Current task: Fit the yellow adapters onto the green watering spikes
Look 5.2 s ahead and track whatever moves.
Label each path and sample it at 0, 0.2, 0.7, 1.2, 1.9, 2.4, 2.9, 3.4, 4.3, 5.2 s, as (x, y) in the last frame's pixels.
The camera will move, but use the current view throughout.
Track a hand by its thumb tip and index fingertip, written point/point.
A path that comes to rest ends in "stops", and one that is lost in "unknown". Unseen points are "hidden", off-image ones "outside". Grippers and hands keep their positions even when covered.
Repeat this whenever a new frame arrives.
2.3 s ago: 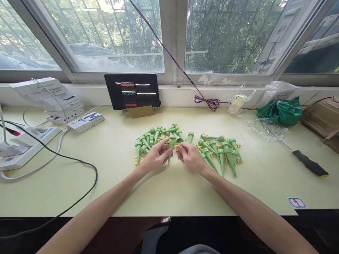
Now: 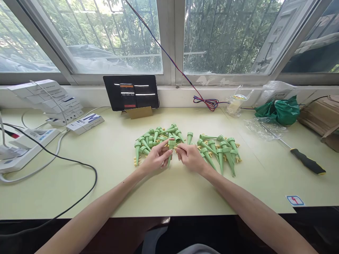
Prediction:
green watering spike: (171, 150) (171, 149) (171, 149) (171, 150) (170, 150) (165, 151) (152, 142) (153, 142) (155, 144) (160, 146)
small yellow adapter: hidden hidden hidden hidden hidden hidden hidden hidden (161, 162) (173, 145)
left hand: (173, 150)/(175, 139) (173, 150)/(174, 139) (174, 150)/(174, 138) (173, 150)/(175, 138) (173, 149)/(176, 140) (172, 150)/(173, 140) (161, 139)/(159, 130) (162, 139)/(159, 131) (158, 135)/(162, 132) (167, 144)/(167, 138)
right hand: (177, 148)/(181, 158) (176, 148)/(180, 157) (176, 148)/(181, 158) (176, 148)/(181, 158) (175, 147)/(178, 158) (173, 147)/(175, 158) (163, 164)/(161, 164) (156, 175)/(151, 167) (170, 164)/(165, 169) (177, 147)/(172, 149)

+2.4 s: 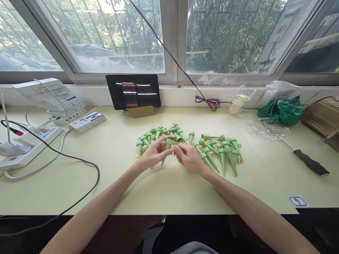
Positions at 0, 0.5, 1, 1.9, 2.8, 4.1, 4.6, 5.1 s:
green watering spike: (167, 150) (155, 140) (155, 141) (158, 143) (162, 145) (166, 149) stops
small yellow adapter: hidden hidden hidden (162, 160) (175, 144) (173, 145) stops
left hand: (174, 149)/(175, 139) (163, 137)/(161, 129) (164, 138)/(161, 130) (160, 134)/(164, 131) (169, 143)/(169, 137) (173, 147)/(172, 139) stops
right hand: (175, 146)/(177, 157) (165, 163)/(163, 163) (158, 173)/(153, 165) (172, 163)/(166, 168) (179, 146)/(174, 148) (176, 147)/(173, 147) stops

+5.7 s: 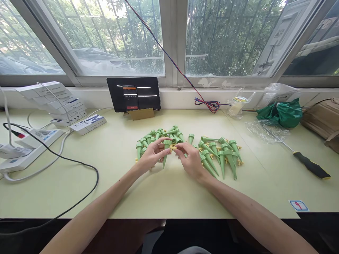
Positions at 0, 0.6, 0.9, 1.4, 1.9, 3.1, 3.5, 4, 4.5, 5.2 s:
right hand: (175, 148)/(174, 149) (176, 147)/(175, 156) (176, 147)/(176, 158) (174, 149)/(174, 154) (174, 150)/(173, 152) (174, 150)/(173, 153) (174, 150)/(173, 154) (175, 149)/(174, 157) (175, 150)/(174, 155) (174, 150)/(173, 152)

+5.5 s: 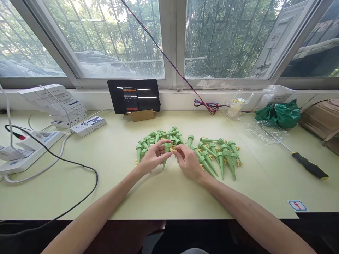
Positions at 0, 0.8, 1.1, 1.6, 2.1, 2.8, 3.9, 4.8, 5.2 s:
green watering spike: (166, 153) (166, 154) (166, 156) (166, 156) (173, 153) (203, 147) hidden hidden hidden
left hand: (173, 152)/(173, 144) (169, 145)/(173, 143) (170, 148)/(174, 151) (170, 147)/(174, 146) (168, 144)/(171, 144) (167, 143)/(169, 150) stops
right hand: (174, 151)/(173, 154) (174, 150)/(172, 153) (173, 152)/(173, 156) (173, 152)/(171, 155) (179, 146)/(176, 149) (202, 137)/(202, 140) (197, 137)/(197, 138) (190, 138)/(189, 136) (189, 139)/(187, 136)

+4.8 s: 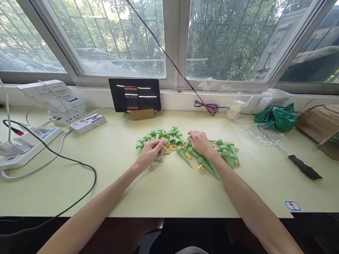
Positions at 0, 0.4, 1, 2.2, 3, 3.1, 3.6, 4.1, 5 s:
green watering spike: (189, 142) (188, 141) (188, 142) (166, 151) (164, 149) (164, 149) (164, 149) (164, 150) (166, 152)
small yellow adapter: (201, 167) (201, 167) (201, 167) hidden hidden hidden (182, 147) (174, 150) (172, 152)
left hand: (166, 140)/(167, 149) (166, 140)/(168, 149) (166, 140)/(167, 149) (168, 145)/(168, 141) (165, 141)/(164, 140) (165, 141)/(164, 140) (166, 141)/(164, 140) (166, 141)/(164, 140) (169, 148)/(169, 143)
right hand: (190, 138)/(188, 137) (188, 139)/(187, 136) (191, 134)/(187, 133) (185, 147)/(186, 153) (191, 156)/(189, 159) (192, 157)/(189, 159) (181, 149)/(181, 151) (177, 152)/(175, 156) (173, 154)/(169, 153)

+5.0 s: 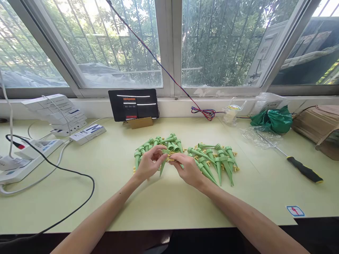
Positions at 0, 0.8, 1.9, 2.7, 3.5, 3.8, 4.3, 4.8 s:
right hand: (172, 162)/(168, 161) (175, 157)/(172, 159) (174, 158)/(172, 157) (175, 158)/(174, 160) (176, 157)/(176, 162) (175, 159)/(175, 163) (174, 158)/(176, 162) (173, 155)/(176, 166)

